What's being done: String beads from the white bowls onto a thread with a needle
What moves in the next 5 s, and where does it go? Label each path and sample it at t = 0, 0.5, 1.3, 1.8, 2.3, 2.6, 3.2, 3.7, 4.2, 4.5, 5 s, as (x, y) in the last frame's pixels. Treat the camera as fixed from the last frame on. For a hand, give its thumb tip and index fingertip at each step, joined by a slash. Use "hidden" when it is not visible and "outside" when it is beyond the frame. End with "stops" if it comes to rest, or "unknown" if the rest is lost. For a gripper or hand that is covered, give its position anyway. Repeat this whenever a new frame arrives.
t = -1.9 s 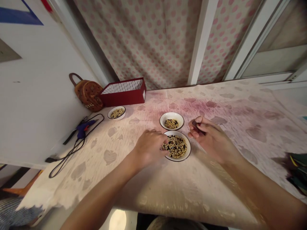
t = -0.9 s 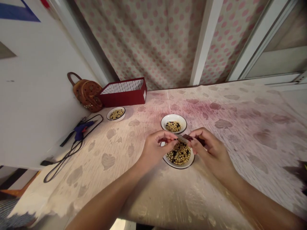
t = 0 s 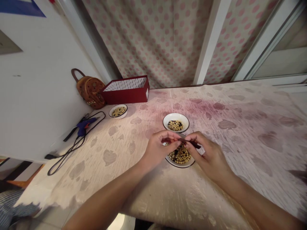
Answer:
small dark red-handled tool: (188, 142) (194, 136) (194, 135) (190, 140) (191, 139) (200, 132) (203, 131) (202, 132) (192, 137) (187, 140) (187, 140)
left hand: (181, 143)/(180, 139) (174, 128)/(177, 126) (181, 149)/(182, 149) (184, 142)/(182, 141) (181, 140)/(181, 140) (176, 127)/(180, 124) (185, 150)/(186, 150) (173, 151)/(174, 152) (179, 144)/(181, 143) (180, 144)/(182, 133) (179, 144)/(183, 133)
right hand: (188, 143)/(186, 143) (193, 138)/(192, 138) (195, 136)/(194, 137) (189, 141)/(187, 141) (190, 140)/(188, 141) (199, 133)/(199, 134) (202, 132)/(203, 133) (201, 133)/(201, 134) (192, 138)/(191, 139) (188, 142)/(186, 143) (188, 142)/(186, 143)

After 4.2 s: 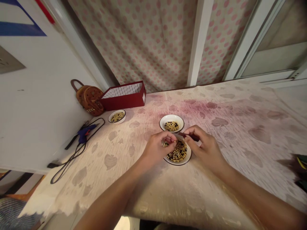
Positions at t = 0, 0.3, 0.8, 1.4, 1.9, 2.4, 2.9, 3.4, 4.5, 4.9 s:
left hand: (175, 143)/(176, 142) (175, 143)/(176, 133) (175, 143)/(177, 132) (173, 137)/(173, 135) (174, 146)/(177, 145) (175, 142)/(180, 133) (175, 142)/(180, 133) (169, 129)/(172, 124) (177, 143)/(177, 134) (176, 142)/(177, 133)

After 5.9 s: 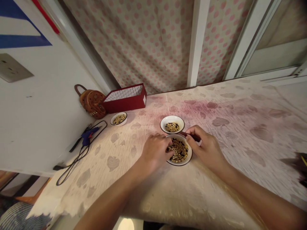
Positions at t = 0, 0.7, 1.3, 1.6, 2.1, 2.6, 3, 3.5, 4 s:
small dark red-handled tool: (188, 135) (182, 140) (182, 141) (183, 139) (187, 134) (186, 136) (183, 139) (182, 141) (186, 137)
left hand: (172, 152)/(171, 148) (175, 143)/(176, 142) (174, 143)/(176, 142) (174, 141)/(174, 141) (172, 136)/(172, 133) (174, 148)/(176, 148) (174, 143)/(177, 133) (175, 144)/(178, 133) (169, 130)/(173, 122)
right hand: (188, 136)/(187, 137) (183, 141)/(182, 143) (182, 142)/(181, 144) (183, 140)/(183, 142) (187, 136)/(187, 138) (186, 137)/(185, 138) (183, 141)/(182, 142) (182, 142)/(181, 144) (185, 138)/(185, 139)

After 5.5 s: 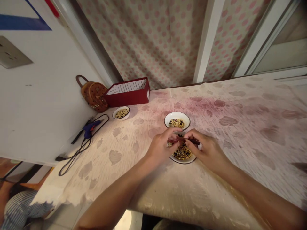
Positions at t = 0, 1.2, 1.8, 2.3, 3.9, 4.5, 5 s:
small dark red-handled tool: (187, 140) (195, 133) (192, 135) (191, 135) (192, 155) (193, 138) (194, 126)
left hand: (179, 143)/(182, 131) (180, 137)/(181, 136) (178, 145)/(182, 143) (178, 146)/(183, 142) (174, 125)/(178, 121) (172, 131)/(175, 131) (177, 136)/(179, 138)
right hand: (187, 141)/(186, 142) (195, 134)/(193, 136) (191, 136)/(191, 137) (192, 137)/(190, 138) (186, 152)/(182, 158) unknown

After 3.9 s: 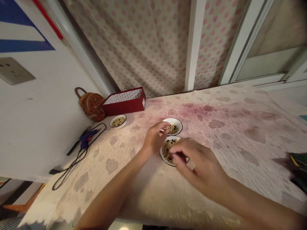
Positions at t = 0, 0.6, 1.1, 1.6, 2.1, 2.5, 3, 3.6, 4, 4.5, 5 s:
small dark red-handled tool: (180, 155) (181, 140) (182, 130) (179, 137) (187, 131) (184, 134) (185, 134) (184, 135) (184, 136) (180, 139) (178, 140)
left hand: (167, 130)/(171, 126) (166, 136)/(169, 135) (170, 141)/(173, 143) (175, 146)/(177, 144) (184, 156)/(181, 145) (172, 147)/(173, 148) (175, 150)/(176, 150) (173, 152)/(170, 149) (172, 147)/(176, 145) (173, 144)/(177, 138) (172, 143)/(177, 135)

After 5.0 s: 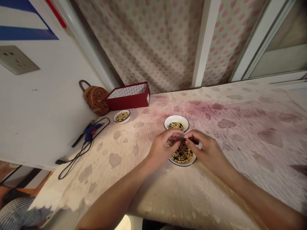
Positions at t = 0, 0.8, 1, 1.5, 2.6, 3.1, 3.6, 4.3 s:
small dark red-handled tool: (185, 139) (197, 130) (198, 129) (197, 130) (196, 130) (196, 131) (193, 132) (185, 140)
left hand: (179, 142)/(184, 134) (172, 125)/(176, 121) (187, 143)/(189, 142) (184, 145)/(184, 144) (174, 151)/(175, 149) (178, 155)/(178, 150) (180, 150)/(182, 150) (178, 144)/(181, 133)
right hand: (187, 140)/(185, 142) (197, 131)/(196, 133) (198, 130)/(197, 131) (197, 130)/(196, 133) (197, 130)/(196, 133) (196, 131)/(195, 134) (193, 132)/(192, 135) (186, 141)/(184, 142)

